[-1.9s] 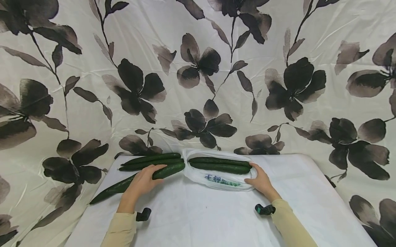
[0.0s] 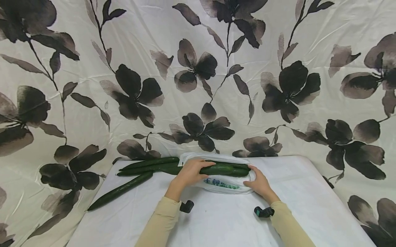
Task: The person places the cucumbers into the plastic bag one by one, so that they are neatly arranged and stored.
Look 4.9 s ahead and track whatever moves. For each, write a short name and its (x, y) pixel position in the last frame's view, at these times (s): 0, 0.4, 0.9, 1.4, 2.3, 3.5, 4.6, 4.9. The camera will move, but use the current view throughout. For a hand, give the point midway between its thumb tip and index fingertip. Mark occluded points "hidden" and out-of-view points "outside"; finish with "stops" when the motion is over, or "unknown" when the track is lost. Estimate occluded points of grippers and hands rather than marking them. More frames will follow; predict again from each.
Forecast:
thick green cucumber: (201, 169) (214, 171) (223, 169) (222, 174) (218, 176) stops
left hand: (207, 169) (218, 172) (228, 171) (227, 175) (223, 177) (203, 174) (199, 162) (195, 157)

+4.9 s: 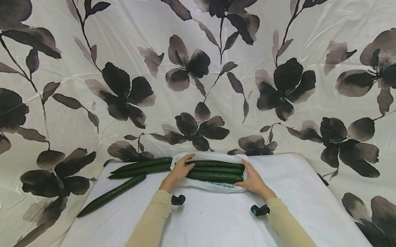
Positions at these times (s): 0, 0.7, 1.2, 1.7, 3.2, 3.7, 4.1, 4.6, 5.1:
long green cucumber: (112, 193) (112, 193) (112, 193) (112, 193) (112, 192) (114, 192) (116, 190) (122, 181) (131, 174)
left hand: (189, 158) (190, 160) (178, 164) (153, 171) (118, 184) (124, 184) (126, 182) (133, 174) (141, 169)

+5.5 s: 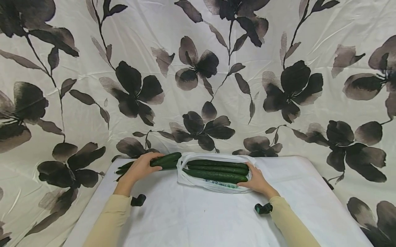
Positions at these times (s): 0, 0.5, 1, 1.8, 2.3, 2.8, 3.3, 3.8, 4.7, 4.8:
long green cucumber: (150, 163) (168, 158) (192, 157) (221, 159) (220, 162) stops
left hand: (159, 161) (177, 157) (201, 157) (228, 159) (228, 162) (224, 164) (222, 165) (224, 164) (200, 162) (200, 161)

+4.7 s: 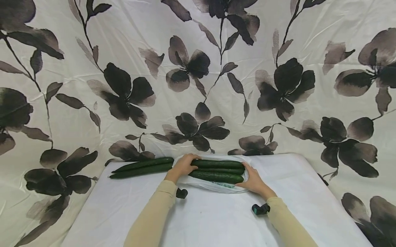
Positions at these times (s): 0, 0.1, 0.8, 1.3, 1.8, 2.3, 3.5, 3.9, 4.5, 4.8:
slender green cucumber: (141, 171) (141, 171) (141, 171) (141, 171) (141, 171) (142, 171) (141, 179) (141, 183) (135, 182) (138, 179)
left hand: (195, 163) (195, 162) (194, 162) (184, 161) (167, 163) (149, 166) (151, 175) (151, 176) (142, 177) (144, 174)

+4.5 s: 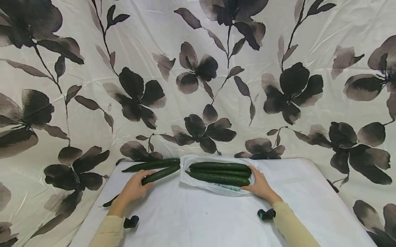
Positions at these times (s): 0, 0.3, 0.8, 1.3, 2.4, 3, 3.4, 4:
slender green cucumber: (144, 180) (147, 178) (155, 172) (172, 168) (206, 163) (214, 166) (221, 166) (223, 170)
left hand: (150, 176) (152, 173) (161, 169) (177, 165) (208, 162) (216, 163) (222, 166) (225, 169)

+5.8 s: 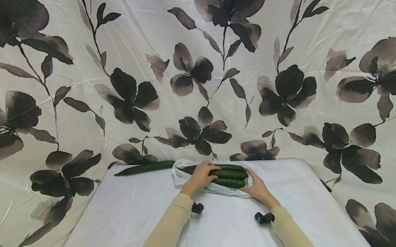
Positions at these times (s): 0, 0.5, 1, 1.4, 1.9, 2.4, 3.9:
left hand: (214, 172) (207, 172) (207, 172) (205, 171) (189, 163) (168, 158) (152, 168)

